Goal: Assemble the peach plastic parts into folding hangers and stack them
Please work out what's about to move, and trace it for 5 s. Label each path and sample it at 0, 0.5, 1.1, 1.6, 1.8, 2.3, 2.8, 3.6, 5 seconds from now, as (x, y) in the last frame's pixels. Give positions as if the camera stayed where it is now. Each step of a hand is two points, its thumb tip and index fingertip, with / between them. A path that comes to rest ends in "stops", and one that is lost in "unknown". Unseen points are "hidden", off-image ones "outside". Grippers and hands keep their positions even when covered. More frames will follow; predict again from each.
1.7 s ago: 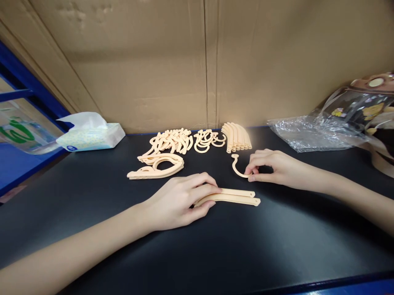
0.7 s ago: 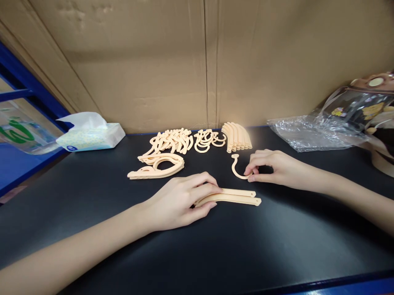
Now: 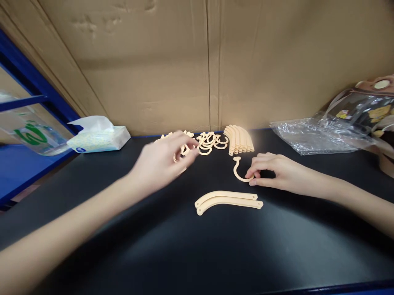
small peach hanger end clip: hidden hidden (155, 145) (154, 145) (152, 137) (206, 166) (212, 174) (213, 171) (209, 169)
small peach hanger end clip: hidden hidden (157, 142) (155, 141) (152, 133) (207, 160) (211, 168) (211, 166) (207, 166)
left hand: (195, 151)/(194, 150) (166, 153)/(145, 159) (160, 152)/(148, 159) (158, 152)/(146, 159) (157, 144)/(145, 152) (202, 177)/(194, 180) (203, 175)/(198, 179) (213, 178)/(218, 171) (211, 177)/(215, 169)

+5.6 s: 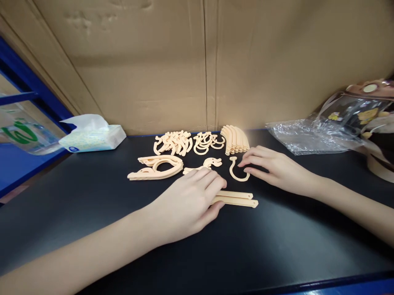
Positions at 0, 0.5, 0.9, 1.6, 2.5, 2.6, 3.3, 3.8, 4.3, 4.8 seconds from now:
peach plastic hanger hook: (232, 172) (233, 174) (234, 176) (240, 165) (246, 159) (245, 159) (240, 158) (238, 160) (239, 160) (242, 155)
long curved peach hanger arm: (227, 200) (226, 204) (236, 211) (224, 199) (183, 191) (185, 189) (202, 185) (205, 185) (206, 185) (203, 183)
left hand: (222, 202)/(221, 194) (211, 213)/(207, 204) (217, 211)/(209, 208) (213, 184)/(207, 184) (207, 191)/(211, 187) (208, 189)/(208, 192) (216, 192)/(220, 192) (217, 193)/(227, 185) (216, 192)/(225, 186) (215, 189)/(223, 181)
right hand: (247, 170)/(239, 170) (244, 167)/(231, 162) (243, 168)/(236, 168) (244, 166)/(246, 170) (241, 170)/(243, 173) (240, 170)/(243, 171) (235, 170)/(231, 160) (235, 172)/(230, 162) (234, 173)/(230, 161) (236, 167)/(233, 150)

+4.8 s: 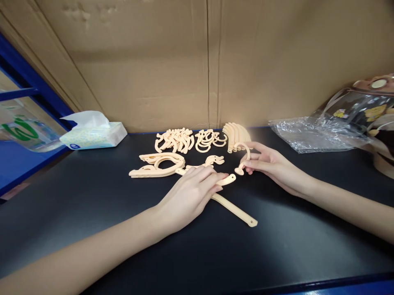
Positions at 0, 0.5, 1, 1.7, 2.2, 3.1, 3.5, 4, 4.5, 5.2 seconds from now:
peach plastic hanger hook: (248, 152) (247, 153) (244, 158) (248, 157) (249, 157) (246, 158) (238, 145) (210, 145) (209, 153) (219, 164)
long curved peach hanger arm: (207, 179) (208, 180) (210, 181) (210, 182) (209, 181) (207, 181) (197, 175) (196, 183) (188, 200) (189, 208)
long curved peach hanger arm: (229, 206) (229, 206) (229, 206) (229, 206) (229, 206) (229, 206) (229, 206) (239, 188) (245, 186) (245, 188)
left hand: (220, 186)/(228, 178) (221, 187)/(229, 180) (222, 189)/(229, 183) (219, 189)/(229, 183) (220, 189)/(229, 182) (217, 187)/(227, 180) (212, 178)/(217, 172) (207, 179)/(209, 164) (214, 171)/(209, 184) (218, 182)/(221, 186)
right hand: (242, 163)/(238, 147) (242, 166)/(233, 150) (240, 170)/(232, 154) (243, 172)/(238, 150) (241, 170)/(238, 150) (237, 172)/(233, 151) (240, 172)/(239, 152) (248, 189)/(227, 184) (239, 191)/(231, 185) (239, 191)/(232, 186)

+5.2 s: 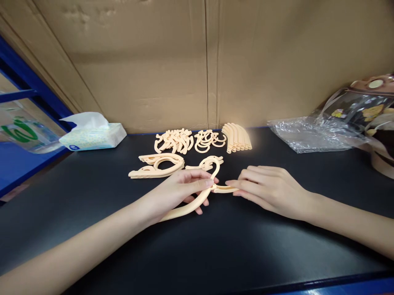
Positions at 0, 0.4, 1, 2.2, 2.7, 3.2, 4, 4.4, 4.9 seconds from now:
peach plastic hanger hook: (217, 165) (217, 165) (220, 165) (230, 176) (227, 173) (223, 175) (239, 163) (244, 162) (247, 165)
long curved peach hanger arm: (188, 208) (188, 211) (190, 206) (178, 204) (179, 205) (181, 203) (222, 201) (236, 193) (254, 188)
long curved peach hanger arm: (243, 188) (243, 193) (241, 198) (241, 189) (231, 174) (227, 179) (242, 164) (247, 161) (250, 163)
left hand: (217, 182)/(219, 186) (219, 184)/(215, 190) (217, 183)/(216, 190) (224, 207)/(210, 203) (222, 204)/(208, 202) (227, 212)/(211, 202) (223, 206)/(214, 202) (219, 194)/(217, 191) (217, 193)/(218, 175)
right hand: (237, 191)/(230, 186) (237, 197)/(229, 188) (237, 203)/(228, 194) (234, 203)/(232, 176) (241, 185)/(233, 170) (240, 192)/(233, 187) (247, 171)/(246, 174) (255, 163)/(251, 166) (253, 162)/(254, 167)

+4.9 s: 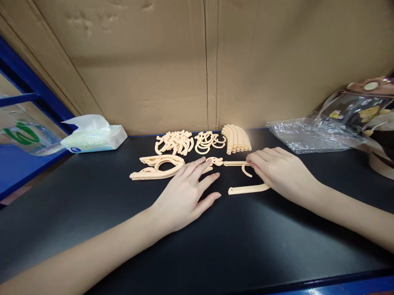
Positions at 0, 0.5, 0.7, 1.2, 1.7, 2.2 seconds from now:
long curved peach hanger arm: (249, 164) (250, 161) (253, 151) (254, 153) (251, 152) (248, 157)
small peach hanger end clip: (207, 170) (206, 170) (208, 170) (208, 181) (213, 192) (215, 196)
left hand: (218, 193)/(219, 176) (206, 182)/(211, 174) (200, 181)/(213, 173) (199, 177)/(206, 175) (217, 191)/(214, 197) (226, 199)/(210, 200)
right hand: (253, 163)/(254, 168) (247, 186)/(249, 190) (245, 187)/(249, 189) (243, 187)/(243, 183) (240, 193)/(235, 185) (239, 198)/(236, 192)

